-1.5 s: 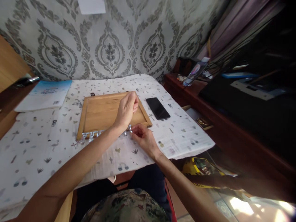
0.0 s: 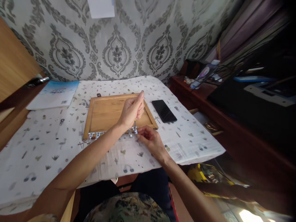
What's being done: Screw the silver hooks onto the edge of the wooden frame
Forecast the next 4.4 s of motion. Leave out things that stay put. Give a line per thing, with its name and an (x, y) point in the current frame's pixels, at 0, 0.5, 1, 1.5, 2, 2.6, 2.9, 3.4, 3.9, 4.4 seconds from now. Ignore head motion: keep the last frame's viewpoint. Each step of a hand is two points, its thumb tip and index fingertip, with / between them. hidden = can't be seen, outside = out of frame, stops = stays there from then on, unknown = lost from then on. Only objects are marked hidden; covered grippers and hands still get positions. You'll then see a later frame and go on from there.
yellow-handled screwdriver: (135, 123) (138, 123) hidden hidden hidden (143, 125) (146, 123) (142, 125) (140, 121) (140, 123)
left hand: (146, 88)/(136, 110) (151, 94)/(139, 112) (146, 96)/(141, 113) (150, 93)/(144, 113) (150, 97)/(144, 114) (151, 90)/(138, 110) (162, 94)/(142, 111) (159, 98)/(141, 115) (152, 92)/(141, 112) (150, 99)/(142, 118)
right hand: (134, 135)/(137, 133) (137, 130)/(138, 127) (135, 125)/(136, 133) (133, 131)/(135, 132) (136, 128)/(132, 131) (140, 135)/(138, 137) (137, 138)/(136, 140) stops

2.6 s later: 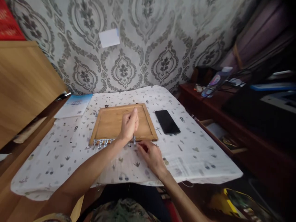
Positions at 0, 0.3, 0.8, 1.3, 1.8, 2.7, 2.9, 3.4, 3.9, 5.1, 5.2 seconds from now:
yellow-handled screwdriver: (134, 135) (136, 134) (131, 135) (130, 132) (131, 134) (131, 136) (132, 136) (132, 133) (130, 135) (128, 135) (128, 135)
left hand: (138, 106)/(132, 122) (146, 109)/(135, 123) (143, 113)/(133, 126) (138, 108)/(134, 124) (138, 113)/(135, 128) (143, 108)/(136, 121) (146, 111)/(136, 124) (145, 110)/(138, 120) (139, 106)/(132, 121) (133, 107)/(131, 122) (134, 107)/(131, 122)

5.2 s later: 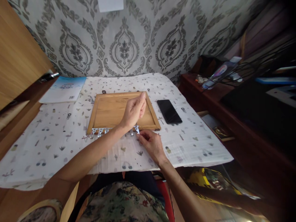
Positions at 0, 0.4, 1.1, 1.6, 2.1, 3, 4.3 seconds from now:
left hand: (147, 92)/(139, 110) (149, 92)/(141, 110) (150, 92)/(143, 111) (152, 87)/(145, 106) (159, 91)/(144, 109) (147, 88)/(138, 109) (160, 95)/(145, 112)

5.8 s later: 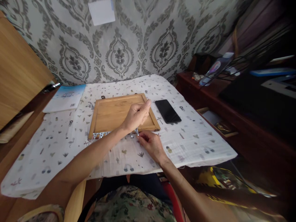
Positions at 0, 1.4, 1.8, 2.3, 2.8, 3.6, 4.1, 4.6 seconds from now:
yellow-handled screwdriver: (137, 128) (134, 125) (136, 125) (137, 127) (138, 123) (138, 122) (139, 128) (129, 128)
left hand: (152, 100)/(140, 118) (141, 97)/(132, 116) (150, 99)/(137, 115) (144, 94)/(137, 110) (156, 94)/(140, 112) (150, 93)/(139, 111) (154, 100)/(142, 117) (132, 100)/(127, 117)

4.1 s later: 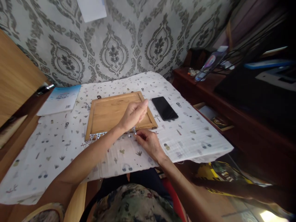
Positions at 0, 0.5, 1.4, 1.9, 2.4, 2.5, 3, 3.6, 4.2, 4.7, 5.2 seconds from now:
yellow-handled screwdriver: (135, 127) (124, 128) (115, 128) (121, 126) (122, 127) (123, 127) (125, 120) (124, 122) (122, 124) (121, 122) (120, 123)
left hand: (148, 98)/(138, 116) (125, 99)/(122, 116) (111, 98)/(112, 117) (120, 98)/(118, 116) (130, 100)/(123, 116) (134, 102)/(124, 118) (129, 97)/(127, 110) (136, 91)/(126, 111) (128, 96)/(122, 115) (127, 87)/(121, 109) (129, 92)/(122, 112)
right hand: (135, 135)/(135, 138) (134, 134)/(135, 138) (135, 133)/(136, 138) (135, 133)/(136, 138) (135, 134)/(136, 138) (135, 134)/(136, 139) (135, 134)/(135, 138) (135, 135)/(135, 138) (132, 138)/(130, 137) (131, 140)/(127, 138) (131, 141)/(127, 138)

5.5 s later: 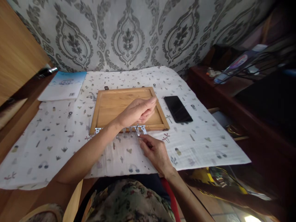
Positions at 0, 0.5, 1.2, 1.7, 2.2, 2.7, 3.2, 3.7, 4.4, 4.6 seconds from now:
yellow-handled screwdriver: (138, 125) (136, 122) (134, 119) (132, 122) (135, 124) (134, 124) (136, 125) (138, 125) (137, 129) (138, 130)
left hand: (161, 94)/(143, 114) (161, 92)/(142, 115) (140, 70)/(128, 102) (141, 82)/(127, 108) (147, 92)/(131, 112) (143, 91)/(130, 111) (149, 93)/(137, 116) (150, 89)/(135, 114) (149, 92)/(131, 117) (156, 96)/(134, 118)

